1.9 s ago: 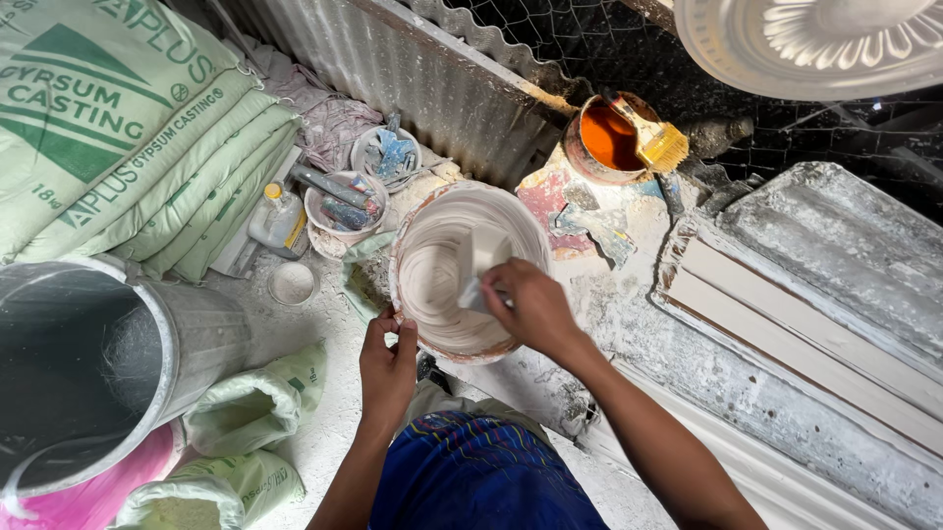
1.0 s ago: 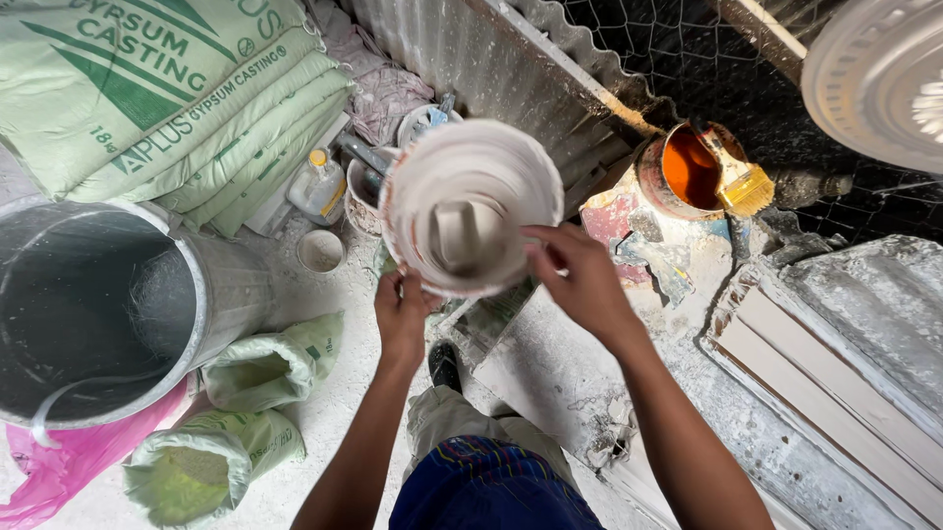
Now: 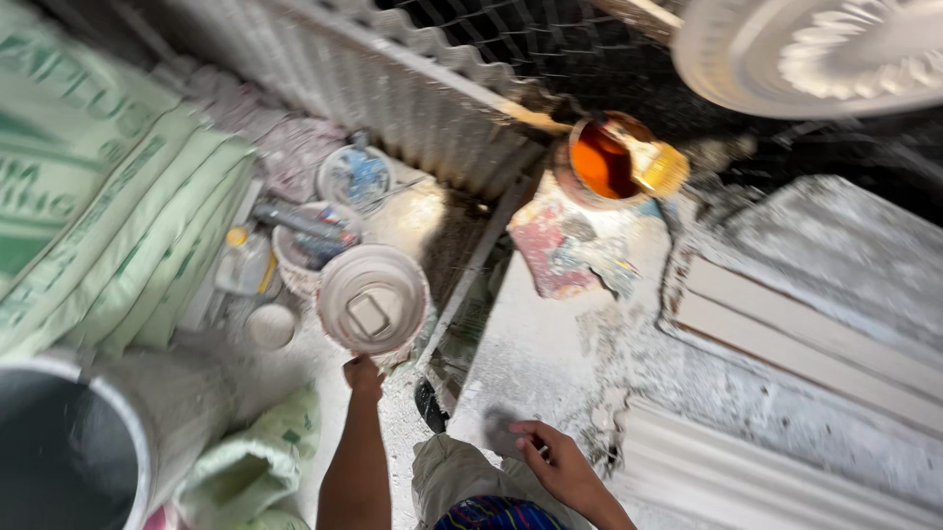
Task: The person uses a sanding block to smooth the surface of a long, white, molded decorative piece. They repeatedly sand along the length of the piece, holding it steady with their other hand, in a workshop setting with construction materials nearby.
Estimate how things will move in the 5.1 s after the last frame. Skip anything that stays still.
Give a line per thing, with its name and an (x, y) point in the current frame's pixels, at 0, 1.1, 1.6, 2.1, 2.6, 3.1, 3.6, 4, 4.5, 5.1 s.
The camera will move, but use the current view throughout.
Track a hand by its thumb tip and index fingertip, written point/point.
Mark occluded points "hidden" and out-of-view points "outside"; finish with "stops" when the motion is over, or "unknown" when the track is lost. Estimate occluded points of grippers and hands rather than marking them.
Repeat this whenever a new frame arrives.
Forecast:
white plaster-coated bucket: (373, 300) (425, 314) stops
flat plaster-coated scraper card: (368, 314) (428, 327) stops
small metal putty knife: (598, 238) (598, 238) (598, 238) (635, 286) (639, 285) (603, 341) (511, 341) (542, 373) (502, 332) (489, 352)
notched gray profile template: (597, 258) (610, 276) (611, 267) (642, 266) stops
left hand: (356, 346)/(362, 354) (624, 285)/(645, 264) (612, 280)/(613, 268) (663, 295)/(649, 276) (681, 306)/(658, 292) (624, 384)/(614, 364) (541, 381)/(527, 357) (573, 416)/(555, 393) (540, 373)/(523, 354) (539, 400)/(518, 381)
right hand: (520, 441)/(512, 430) (818, 526)/(785, 504) (851, 517)/(825, 503) (841, 489)/(816, 477) (744, 411)/(762, 386) (741, 392)/(754, 368) (733, 391)/(759, 365) (738, 392)/(762, 368) (741, 390)/(753, 360) (744, 391)/(747, 354)

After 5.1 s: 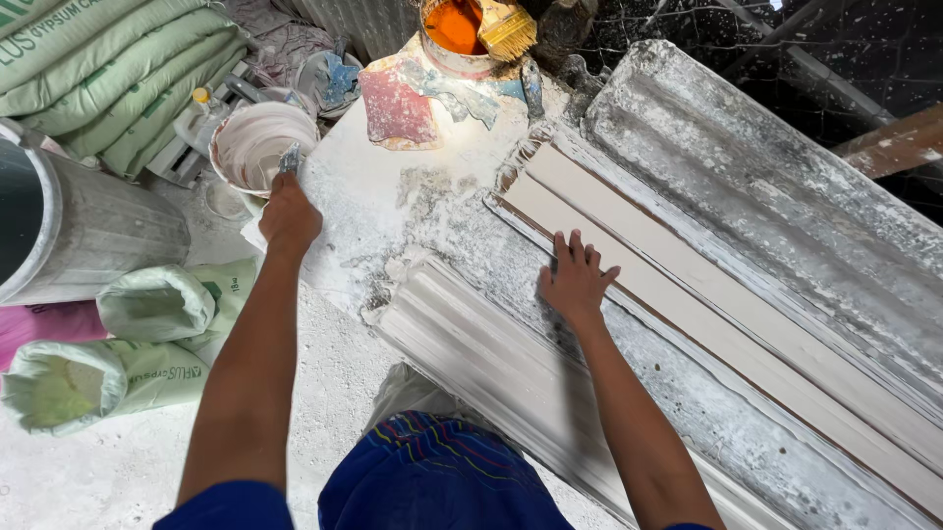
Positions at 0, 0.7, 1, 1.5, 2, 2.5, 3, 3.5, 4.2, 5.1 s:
small metal putty knife: (290, 162) (386, 184) (441, 198) (451, 199) (475, 177) (467, 189) (491, 173) (500, 157) (491, 151) (504, 142)
left hand: (307, 206)/(289, 179) (367, 230)/(375, 188) (422, 239)/(444, 211) (430, 241)/(454, 215) (443, 226)/(469, 199) (450, 218)/(474, 197) (465, 213)/(487, 189) (474, 200)/(489, 182) (468, 193)/(485, 174) (479, 175)/(495, 163)
right hand: (545, 274)/(562, 238) (518, 224)/(535, 195) (495, 191)/(483, 169) (504, 178)/(508, 176) (517, 190)/(522, 190) (514, 195)/(519, 191) (516, 191)/(522, 189) (516, 198)/(521, 191) (508, 186)/(523, 172) (505, 186)/(520, 184)

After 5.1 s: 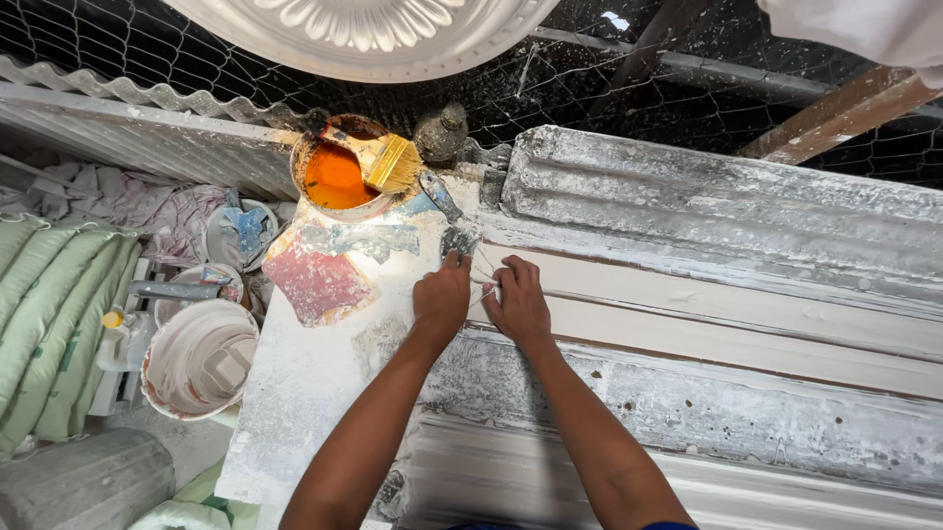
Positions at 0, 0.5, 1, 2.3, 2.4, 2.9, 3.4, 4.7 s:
small metal putty knife: (458, 246) (459, 237) (455, 241) (502, 214) (513, 240) (469, 323) (531, 319) (570, 334)
left hand: (455, 288)/(462, 268) (455, 280)/(459, 275) (453, 275)/(459, 270) (474, 228)/(508, 227) (451, 267)/(501, 256) (426, 349)/(467, 339) (483, 333)/(515, 341) (528, 348)/(558, 346)
right hand: (487, 287)/(498, 276) (486, 290)/(494, 278) (485, 292)/(493, 279) (640, 332)/(685, 310) stops

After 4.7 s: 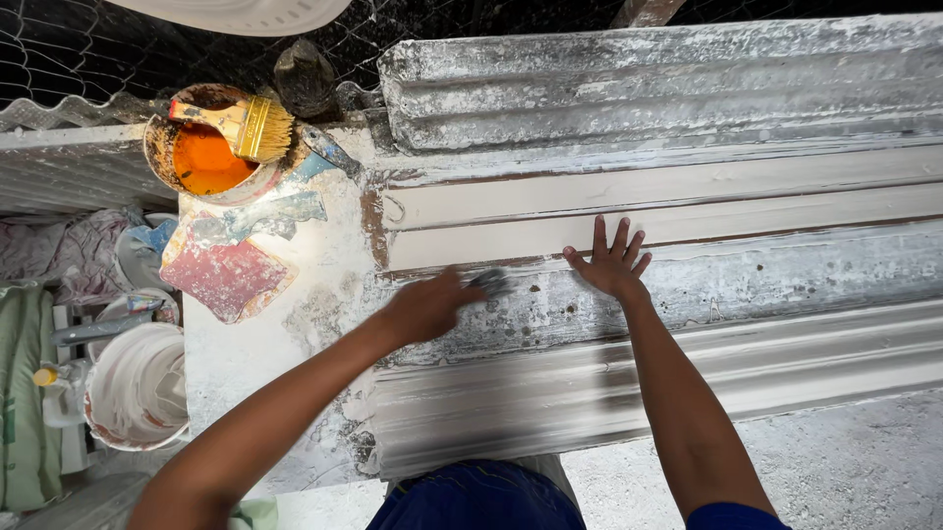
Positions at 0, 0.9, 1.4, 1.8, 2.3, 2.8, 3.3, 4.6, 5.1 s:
small metal putty knife: (486, 286) (533, 280) (646, 263) (705, 252) (728, 251) (715, 243) (395, 292) (387, 268) (447, 258)
left hand: (448, 313)/(479, 301) (507, 309)/(521, 286) (618, 287)/(631, 266) (680, 280)/(688, 259) (707, 278)/(713, 254) (682, 285)/(697, 251) (366, 336)/(402, 300) (364, 284)/(405, 282) (420, 272)/(452, 274)
right hand: (563, 254)/(600, 220) (598, 244)/(600, 221) (704, 266)/(708, 235) (745, 271)/(755, 237) (753, 266)/(769, 233) (779, 255)/(790, 224) (623, 280)/(638, 242) (596, 275)/(635, 242) (596, 277)/(635, 243)

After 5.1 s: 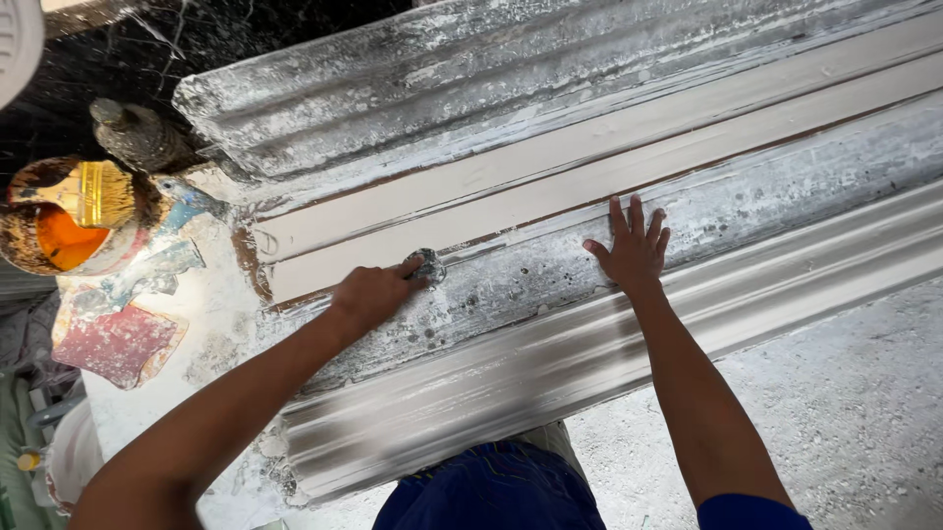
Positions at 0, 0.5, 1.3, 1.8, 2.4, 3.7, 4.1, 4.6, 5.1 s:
small metal putty knife: (423, 266) (453, 263) (570, 232) (576, 219) (658, 178) (709, 157) (653, 190) (719, 149) (757, 127)
left hand: (399, 288)/(432, 281) (438, 291)/(467, 278) (542, 249)/(567, 245) (548, 239)/(593, 235) (655, 201)/(662, 188) (699, 184)/(702, 177) (643, 206)/(659, 194) (721, 166)/(718, 157) (734, 153)/(764, 139)
right hand: (582, 244)/(615, 199) (588, 244)/(613, 197) (724, 206)/(736, 150) (728, 205)/(738, 149) (728, 207)/(738, 150) (727, 204)/(742, 144) (737, 193)/(763, 128) (808, 155)/(823, 93) (837, 144)/(847, 88)

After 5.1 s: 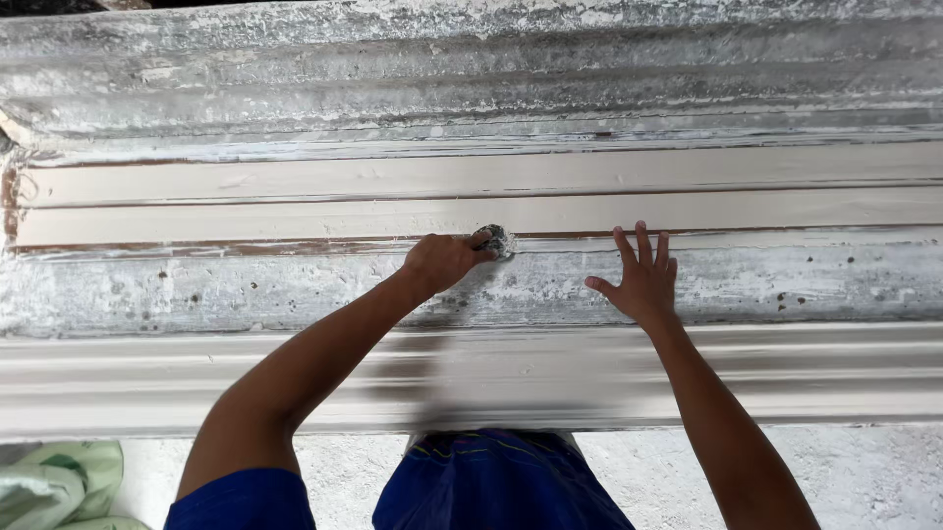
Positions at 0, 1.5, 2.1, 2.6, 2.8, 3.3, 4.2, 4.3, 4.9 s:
small metal putty knife: (491, 243) (522, 253) (522, 252) (474, 260) (562, 255) (524, 302) (583, 267) (598, 267) (582, 257)
left hand: (457, 262)/(496, 258) (497, 268)/(526, 270) (491, 272)/(522, 271) (432, 271)/(475, 276) (547, 275)/(567, 259) (519, 311)/(531, 290) (541, 286)/(584, 283) (579, 281)/(609, 269) (549, 269)/(587, 264)
right hand: (585, 286)/(616, 233) (583, 298)/(618, 243) (594, 298)/(658, 244) (598, 297)/(664, 242) (601, 296)/(666, 240) (702, 301)/(741, 245) (706, 300)/(747, 245) (705, 300)/(745, 245) (714, 292)/(753, 239)

